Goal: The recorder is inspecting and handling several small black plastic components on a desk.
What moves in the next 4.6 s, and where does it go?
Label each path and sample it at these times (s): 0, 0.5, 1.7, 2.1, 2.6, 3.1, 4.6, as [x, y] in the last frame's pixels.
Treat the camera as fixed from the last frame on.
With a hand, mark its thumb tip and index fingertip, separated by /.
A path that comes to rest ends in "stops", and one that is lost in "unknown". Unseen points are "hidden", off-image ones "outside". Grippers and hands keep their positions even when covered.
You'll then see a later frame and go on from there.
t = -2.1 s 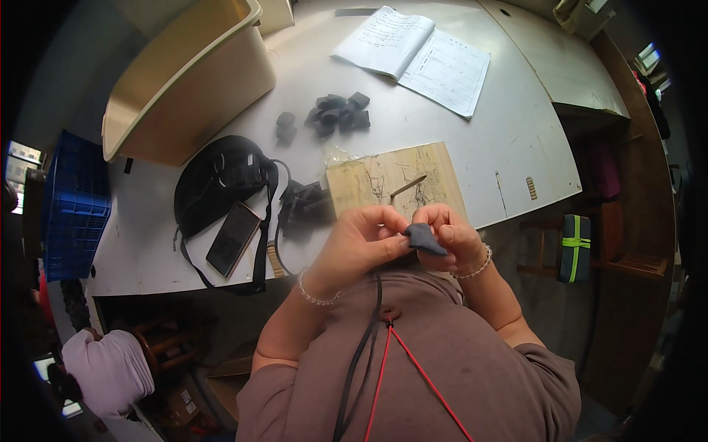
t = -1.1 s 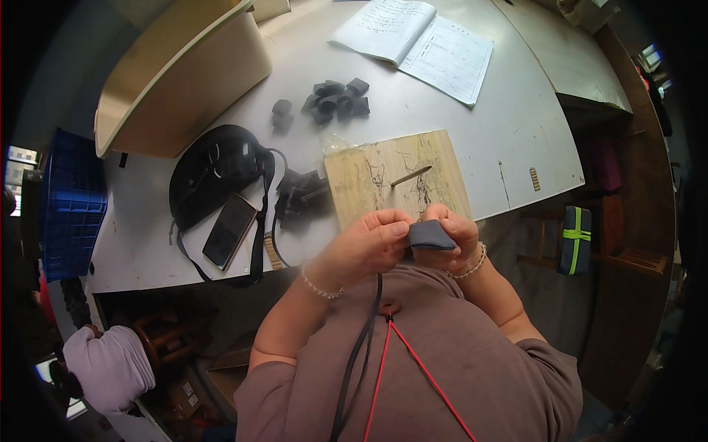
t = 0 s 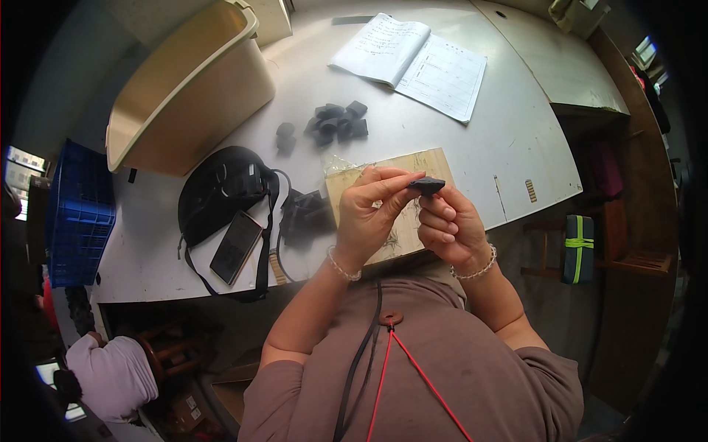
small black fabric pouch: [427, 185] [419, 188] [336, 156] hidden hidden hidden hidden
small black fabric pouch: hidden hidden hidden hidden hidden [368, 225] [433, 210]
left hand: [413, 195]/[418, 176] [406, 194]/[408, 178] [327, 152]/[331, 154] [315, 146]/[307, 145] [311, 214]/[306, 209] [357, 249]/[356, 239] outside
right hand: [439, 182]/[429, 189] [440, 182]/[420, 191] [379, 234]/[382, 236] [396, 304]/[400, 308] [364, 426]/[395, 411] [369, 248]/[384, 251] [445, 228]/[432, 221]

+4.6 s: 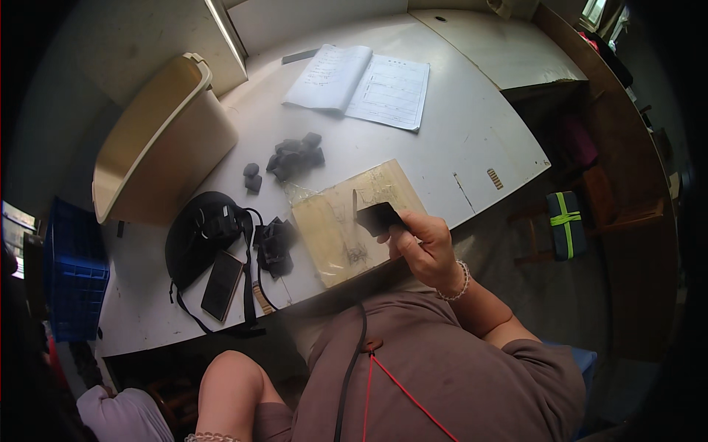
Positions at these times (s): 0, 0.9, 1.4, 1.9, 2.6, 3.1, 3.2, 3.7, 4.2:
small black fabric pouch: [378, 219] [358, 238] [367, 236] [364, 229] [355, 235] [363, 249] [361, 242] [361, 232] [358, 226]
left hand: outside [342, 240]/[344, 237] [363, 258]/[356, 241] [354, 251]/[355, 241] [351, 246]/[356, 245] [364, 254]/[353, 247] [367, 251]/[355, 245] [356, 247]/[354, 238] [357, 228]/[351, 213]
right hand: [394, 233]/[381, 229] [368, 254]/[362, 252] [365, 245]/[367, 247] [363, 243]/[367, 241] [364, 245]/[358, 238] [366, 245]/[367, 242] [367, 245]/[367, 243] [370, 245]/[375, 239] [373, 235]/[370, 227]

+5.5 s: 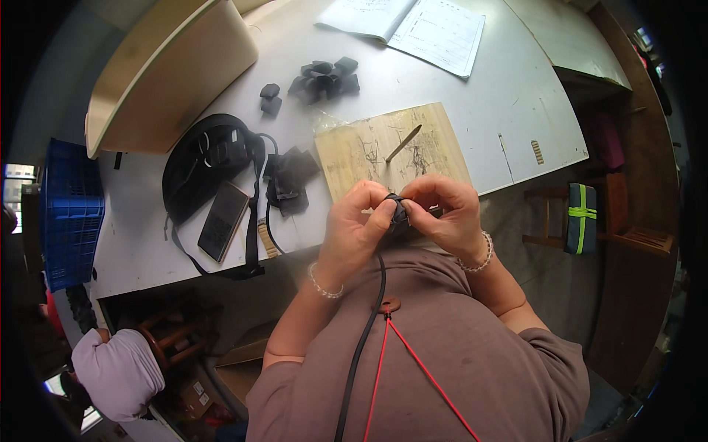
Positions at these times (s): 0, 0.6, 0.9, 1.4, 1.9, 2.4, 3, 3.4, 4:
small black fabric pouch: [396, 214] [411, 212] [401, 196] [404, 194] [401, 223] [413, 215] [424, 121] [423, 137] [419, 138]
left hand: [392, 208]/[390, 212] [396, 206]/[411, 213] [377, 190]/[390, 196] [386, 190]/[407, 201] [376, 205]/[392, 221] [385, 217]/[411, 220] [385, 112]/[401, 124] [395, 138]/[401, 147] [408, 145]/[407, 128]
right hand: [409, 206]/[408, 196] [421, 191]/[414, 200] [422, 177]/[416, 183] [421, 185]/[406, 165] [413, 223]/[399, 201] [423, 188]/[411, 179] [457, 124]/[444, 110] [445, 134]/[436, 123] [438, 136]/[431, 132]

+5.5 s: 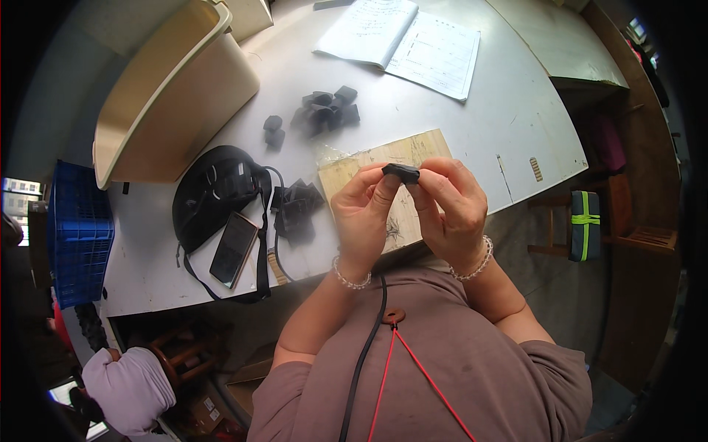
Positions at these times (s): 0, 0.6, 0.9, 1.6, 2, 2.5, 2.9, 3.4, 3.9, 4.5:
small black fabric pouch: [402, 172] [404, 174] [418, 174] [425, 167] [420, 172] [410, 223] [383, 236] [380, 234] [377, 230] [392, 225]
left hand: [395, 181]/[398, 170] [398, 180]/[399, 171] [406, 184]/[404, 168] [416, 176]/[415, 159] [410, 180]/[409, 163] [395, 232]/[395, 225] [370, 226]/[372, 219] [366, 223]/[366, 218] [364, 228]/[358, 218] [381, 225]/[375, 220]
right hand: [415, 181]/[420, 173] [414, 188]/[417, 182] [425, 184]/[426, 177] [424, 181]/[422, 174] [421, 183]/[418, 175] [410, 246]/[420, 212] [390, 246]/[392, 228] [405, 247]/[408, 248] [396, 244]/[401, 238] [401, 230]/[405, 223]

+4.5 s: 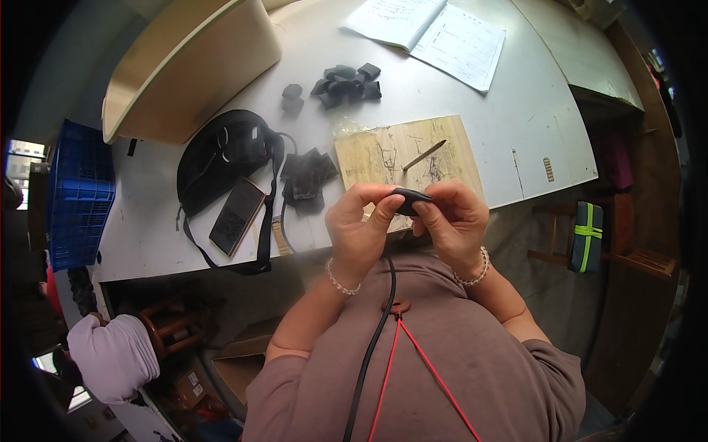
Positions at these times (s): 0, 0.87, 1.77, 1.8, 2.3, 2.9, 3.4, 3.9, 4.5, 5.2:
small black fabric pouch: hidden hidden hidden hidden [351, 188] [395, 194] [418, 190] [414, 195] [402, 203] [404, 185]
left hand: [399, 200]/[393, 195] [320, 169]/[314, 158] [320, 179]/[317, 164] [319, 179]/[316, 164] [340, 199]/[324, 182] [393, 214]/[387, 198] [406, 207]/[409, 191] [404, 206]/[408, 198] [407, 214]/[407, 204] [403, 207]/[412, 197]
right hand: [419, 207]/[424, 201] [435, 401]/[420, 413] [414, 235]/[401, 234] [410, 232]/[398, 231] [365, 194]/[360, 176] [400, 202]/[398, 204] [418, 201]/[421, 203] [419, 201]/[420, 207] [420, 210]/[421, 199] [418, 204]/[424, 187]

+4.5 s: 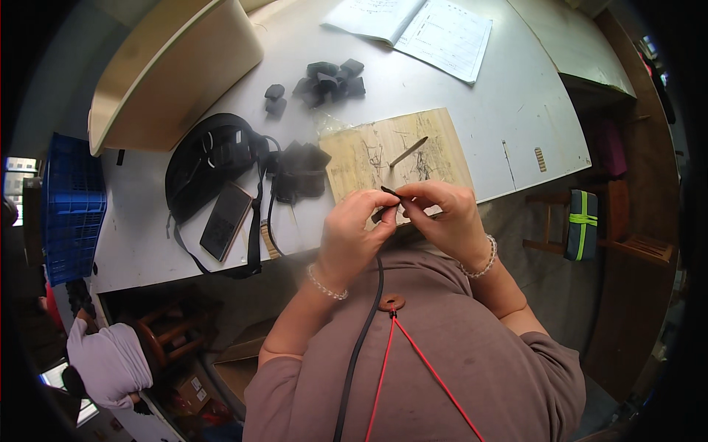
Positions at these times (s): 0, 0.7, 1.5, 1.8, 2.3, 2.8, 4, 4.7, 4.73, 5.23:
small black fabric pouch: [388, 200] [389, 182] [398, 181] [384, 180] [394, 199] [401, 196] [406, 208] [424, 222] [426, 219] [432, 209]
left hand: [393, 211]/[392, 201] [389, 204]/[397, 193] [394, 203]/[390, 195] [376, 189]/[372, 180] [381, 198]/[382, 190] [397, 196]/[392, 198] [384, 199]/[399, 213] [403, 223]/[420, 229] [401, 224]/[420, 229] [400, 198]/[414, 208]
right hand: [407, 206]/[407, 194] [405, 200]/[410, 182] [409, 194]/[412, 178] [404, 197]/[404, 185] [407, 195]/[405, 196] [419, 190]/[414, 193] [421, 195]/[387, 173] [438, 204]/[422, 181] [440, 203]/[424, 180] [452, 194]/[436, 177]

